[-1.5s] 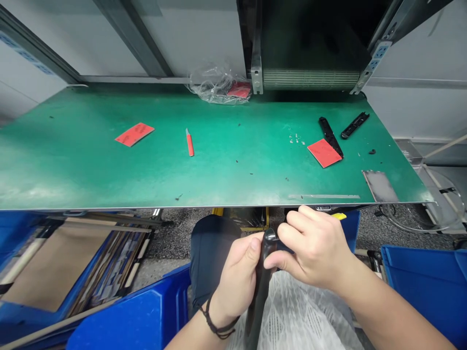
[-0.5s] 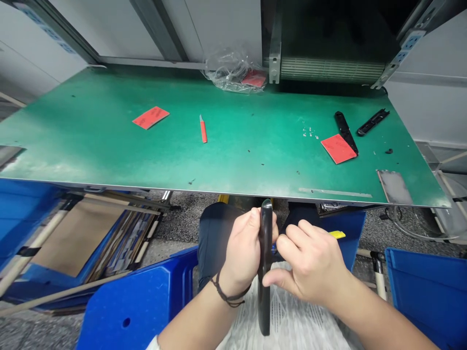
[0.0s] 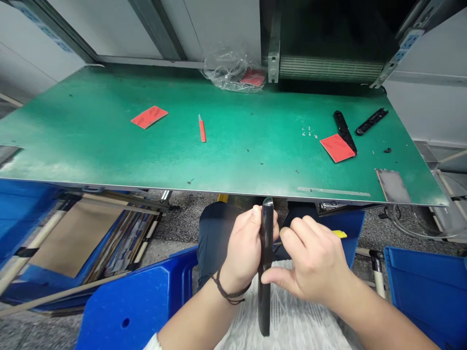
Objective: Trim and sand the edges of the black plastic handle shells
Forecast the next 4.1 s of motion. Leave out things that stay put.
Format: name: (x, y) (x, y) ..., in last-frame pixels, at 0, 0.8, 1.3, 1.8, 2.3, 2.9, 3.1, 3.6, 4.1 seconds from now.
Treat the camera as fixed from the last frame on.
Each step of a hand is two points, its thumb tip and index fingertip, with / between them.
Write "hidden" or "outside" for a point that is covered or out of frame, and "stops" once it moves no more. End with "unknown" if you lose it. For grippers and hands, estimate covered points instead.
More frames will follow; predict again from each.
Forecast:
black plastic handle shell: (266, 266) (267, 265) (267, 264) (269, 260) (270, 256) (268, 256) (265, 254) (252, 228) (248, 216)
yellow craft knife: (337, 234) (337, 227) (337, 235) (337, 239) (337, 241) (334, 245) (331, 246) (325, 249) (334, 253)
left hand: (261, 198)/(272, 228) (263, 197)/(273, 227) (260, 197)/(271, 229) (259, 197)/(270, 225) (255, 194)/(268, 221) (257, 193)/(268, 221) (254, 189)/(267, 216) (233, 168)/(252, 193) (215, 161)/(237, 179)
right hand: (263, 279)/(286, 249) (262, 278)/(282, 238) (262, 269)/(285, 251) (268, 267)/(287, 259) (267, 273)/(287, 261) (265, 278)/(287, 266) (263, 284)/(287, 269) (255, 305)/(283, 276) (263, 279)/(286, 273)

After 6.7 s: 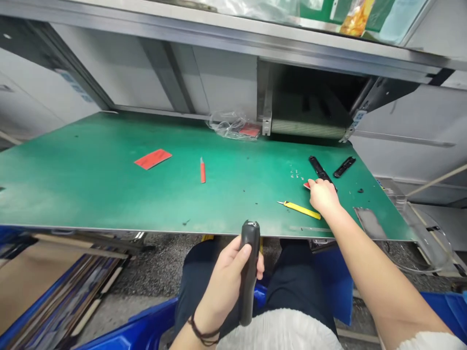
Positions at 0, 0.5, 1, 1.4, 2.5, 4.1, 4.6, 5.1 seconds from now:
black plastic handle shell: (248, 272) (261, 289) hidden hidden (257, 285) (405, 205) (379, 197) (361, 192)
red sanding pad: (307, 186) (277, 255) (282, 265) (296, 281) (301, 243) (297, 191) stops
left hand: (252, 243)/(255, 252) (262, 251)/(271, 257) (276, 262)/(277, 268) (268, 264)/(266, 279) (253, 262)/(263, 280) unknown
right hand: (304, 188)/(307, 183) (279, 264)/(265, 238) (288, 265)/(268, 242) (304, 281)/(275, 258) (303, 241)/(289, 224) (402, 201)/(388, 205) unknown

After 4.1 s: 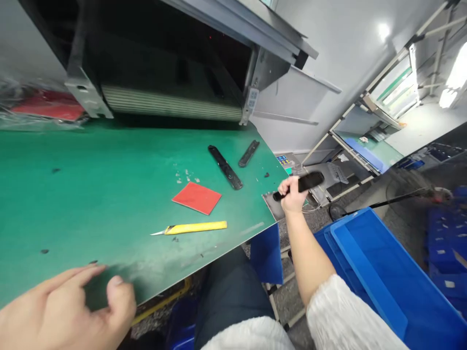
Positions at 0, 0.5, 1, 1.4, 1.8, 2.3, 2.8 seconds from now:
black plastic handle shell: (299, 186) (283, 182) (270, 180) (272, 184) (284, 198) (302, 253) (315, 267)

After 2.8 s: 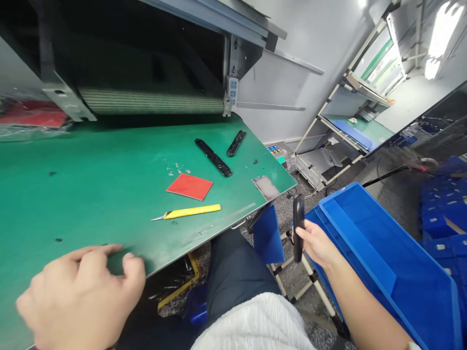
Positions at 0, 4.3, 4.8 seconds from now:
black plastic handle shell: hidden (191, 64) (231, 198)
left hand: (133, 256)/(120, 257) (102, 249)/(94, 239) (104, 259)/(135, 246)
right hand: (295, 222)/(291, 227) (188, 81)/(195, 76) (256, 170)/(252, 168)

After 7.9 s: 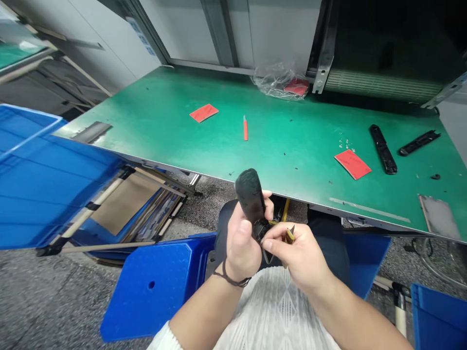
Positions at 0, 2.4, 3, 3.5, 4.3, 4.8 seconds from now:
yellow craft knife: (290, 235) (368, 189) (373, 189) (368, 200) (344, 220) (344, 222)
black plastic handle shell: (255, 209) (275, 253) (278, 256) (283, 256) (277, 241) (279, 243)
left hand: (245, 218)/(267, 197) (274, 208)/(280, 226) (278, 212)/(280, 234) (280, 208)/(283, 229) (271, 192)/(273, 215) (279, 186)/(280, 209)
right hand: (262, 241)/(265, 247) (297, 222)/(312, 212) (287, 234)/(314, 214) (289, 243)/(311, 219) (270, 270)/(292, 240) (274, 283)/(294, 251)

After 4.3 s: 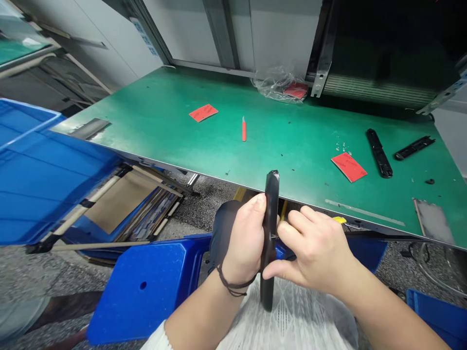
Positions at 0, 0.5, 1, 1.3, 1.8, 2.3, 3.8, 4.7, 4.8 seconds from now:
yellow craft knife: (338, 221) (337, 223) (336, 233) (334, 238) (343, 252) hidden hidden (342, 232) (344, 233)
black plastic handle shell: (269, 240) (271, 243) (271, 233) (269, 223) (268, 215) (262, 207) (280, 249) (281, 253) (282, 253)
left hand: (265, 191)/(267, 215) (273, 185)/(274, 209) (270, 179)/(273, 200) (260, 177)/(271, 195) (254, 173)/(265, 188) (245, 172)/(254, 183) (277, 231)/(273, 249) stops
right hand: (260, 269)/(285, 240) (264, 283)/(287, 252) (269, 283)/(286, 255) (265, 306)/(289, 267) (270, 291)/(292, 271) (303, 237)/(303, 225) (298, 279)/(290, 246) (282, 275)/(304, 265) (282, 273)/(302, 262)

